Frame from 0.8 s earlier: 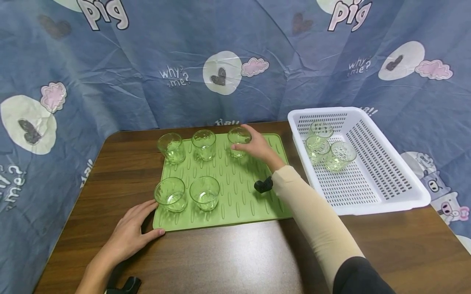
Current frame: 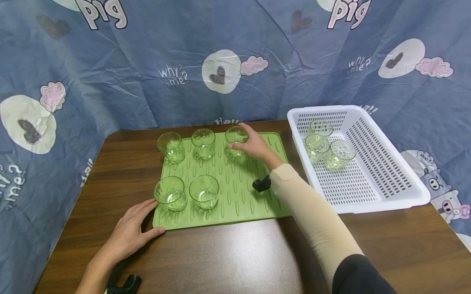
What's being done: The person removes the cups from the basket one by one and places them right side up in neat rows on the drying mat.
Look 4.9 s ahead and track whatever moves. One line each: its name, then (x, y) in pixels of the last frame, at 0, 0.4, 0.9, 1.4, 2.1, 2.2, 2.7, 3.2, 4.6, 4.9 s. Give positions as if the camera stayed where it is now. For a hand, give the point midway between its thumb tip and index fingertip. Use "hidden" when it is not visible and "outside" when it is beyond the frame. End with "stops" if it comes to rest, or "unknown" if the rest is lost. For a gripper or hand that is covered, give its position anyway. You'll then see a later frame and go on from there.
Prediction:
right hand: (227, 134) (229, 132) (238, 116) (264, 121) (316, 119) (322, 120) (329, 130) (328, 139) (331, 148) (333, 142)

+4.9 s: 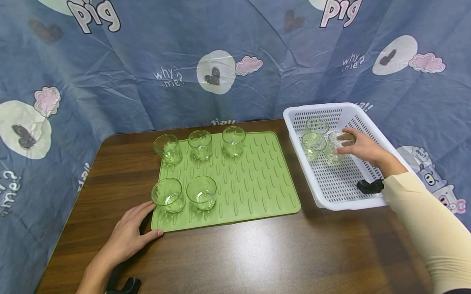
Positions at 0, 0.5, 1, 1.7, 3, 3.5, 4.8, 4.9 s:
green glass cup: (337, 148) (343, 138) (349, 124) (329, 117) (258, 161) (243, 181) (242, 188) (241, 188)
right hand: (329, 140) (333, 131) (339, 118) (318, 116) (246, 159) (231, 178) (230, 184) (230, 184)

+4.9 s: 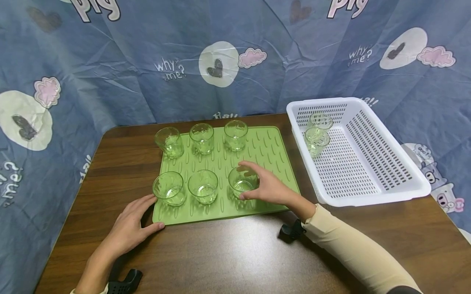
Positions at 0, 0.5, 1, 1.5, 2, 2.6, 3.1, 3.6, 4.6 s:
right hand: (232, 180) (233, 179) (235, 177) (242, 168) (273, 148) (318, 118) (323, 110) (322, 110) (310, 118)

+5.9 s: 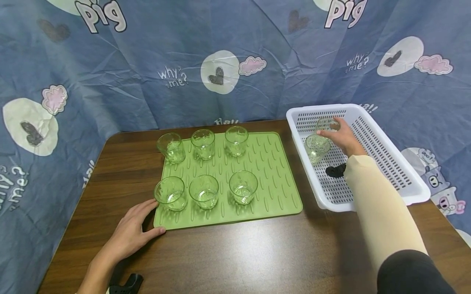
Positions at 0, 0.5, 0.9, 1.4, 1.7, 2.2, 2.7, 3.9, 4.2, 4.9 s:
green glass cup: (326, 130) (327, 129) (330, 125) (330, 110) (321, 103) (293, 106) (269, 117) (271, 137) stops
right hand: (318, 124) (318, 124) (321, 117) (319, 102) (310, 95) (282, 100) (259, 110) (264, 130) stops

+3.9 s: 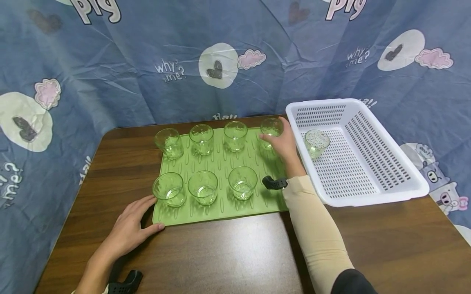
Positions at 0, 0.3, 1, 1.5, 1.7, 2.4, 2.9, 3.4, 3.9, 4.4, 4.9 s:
right hand: (263, 125) (262, 127) (260, 127) (259, 126) (259, 126) (258, 127) (259, 127) (259, 127) (264, 120) (274, 117) (303, 108)

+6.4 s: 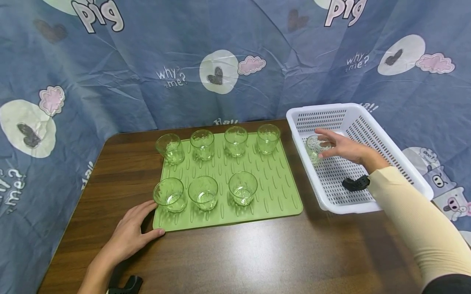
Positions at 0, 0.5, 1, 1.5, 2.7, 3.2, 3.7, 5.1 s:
green glass cup: (318, 149) (318, 149) (320, 144) (320, 143) (314, 120) (292, 135) (282, 150) (280, 184)
right hand: (309, 144) (307, 145) (309, 141) (309, 139) (303, 116) (280, 132) (270, 147) (269, 178)

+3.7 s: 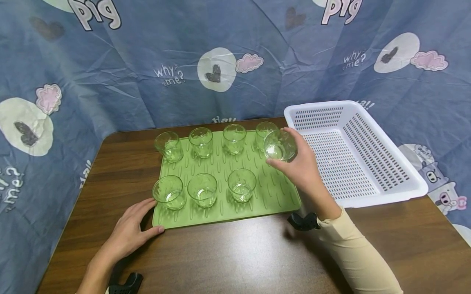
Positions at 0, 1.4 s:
green glass cup: (280, 147) (278, 181)
right hand: (268, 145) (268, 175)

